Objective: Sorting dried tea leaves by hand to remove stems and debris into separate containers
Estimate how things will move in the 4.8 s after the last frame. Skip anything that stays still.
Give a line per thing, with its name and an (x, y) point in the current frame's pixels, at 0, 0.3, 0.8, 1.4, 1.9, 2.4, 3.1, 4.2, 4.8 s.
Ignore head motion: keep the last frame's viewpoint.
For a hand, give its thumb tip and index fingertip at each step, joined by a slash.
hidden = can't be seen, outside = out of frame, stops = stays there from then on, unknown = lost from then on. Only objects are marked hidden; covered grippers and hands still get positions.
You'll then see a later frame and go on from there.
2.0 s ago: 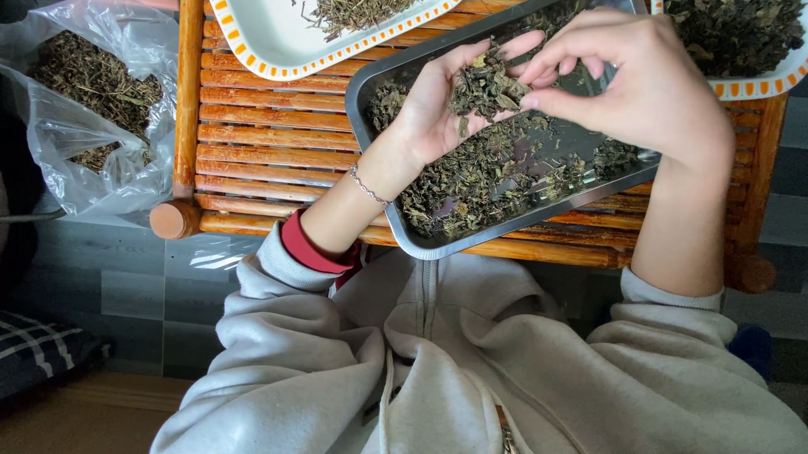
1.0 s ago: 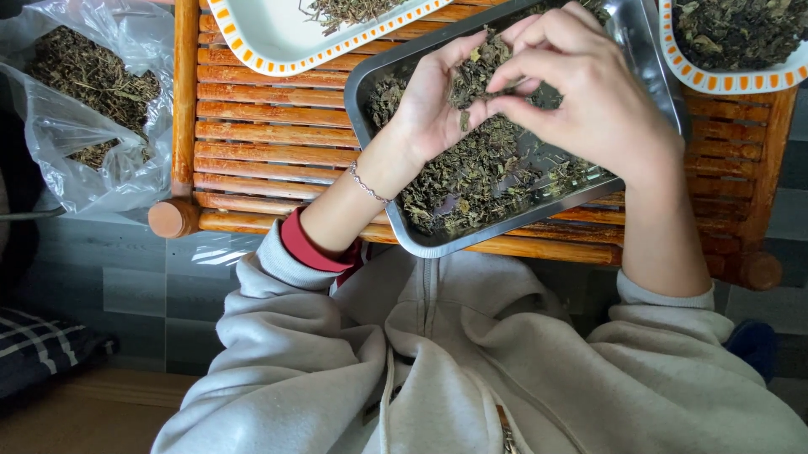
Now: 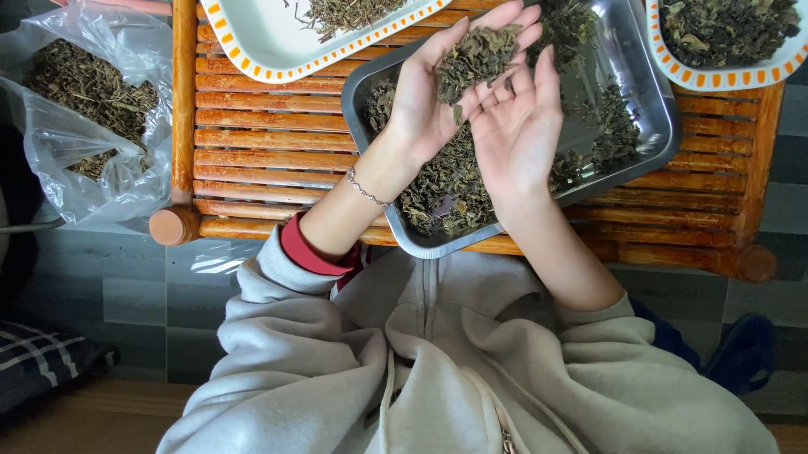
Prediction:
handful of dried tea leaves: (476, 61) (469, 62) (445, 68) (410, 60) (433, 72) (477, 91) (492, 79) (455, 66) (489, 82)
small clump of dried tea leaves: hidden hidden (474, 107) (459, 110) (482, 82) (546, 50) hidden hidden hidden
left hand: (468, 25)/(522, 8) (457, 24)/(508, 13) (439, 16)/outside (385, 18)/outside (421, 27)/outside (484, 50)/(493, 60) (489, 44)/(541, 25) (450, 27)/outside (488, 44)/(543, 25)
right hand: (550, 52)/(516, 72) (522, 71)/(500, 60) (517, 84)/(497, 50) (495, 84)/(477, 55) (526, 63)/(510, 22) (618, 24)/outside (674, 14)/outside (554, 64)/(534, 36) unknown

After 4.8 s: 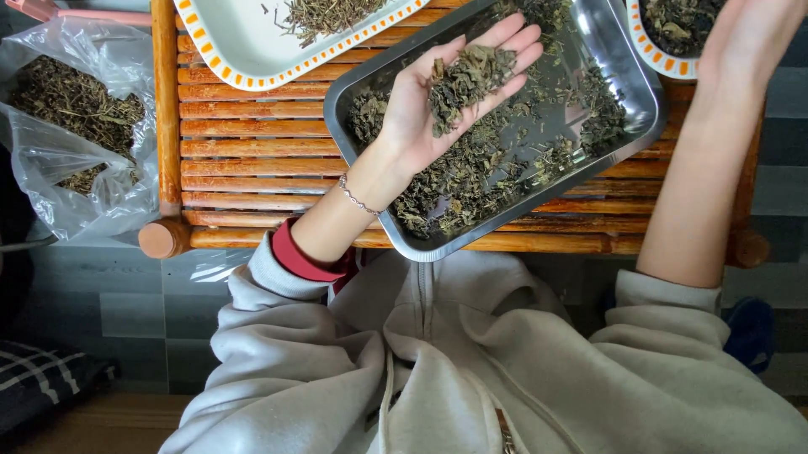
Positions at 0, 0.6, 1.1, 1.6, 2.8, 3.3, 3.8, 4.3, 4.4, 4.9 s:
handful of dried tea leaves: (467, 81) (449, 76) (441, 76) (429, 65) (427, 63) (422, 72) (416, 80) (403, 72) stops
small clump of dried tea leaves: hidden hidden hidden hidden hidden hidden (456, 89) (458, 83) (466, 81) (487, 78)
left hand: (462, 43)/(518, 21) (447, 40)/(499, 17) (433, 36)/(484, 8) (413, 28)/outside (408, 28)/outside (402, 32)/(458, 11) (399, 30)/(450, 1) (384, 29)/outside stops

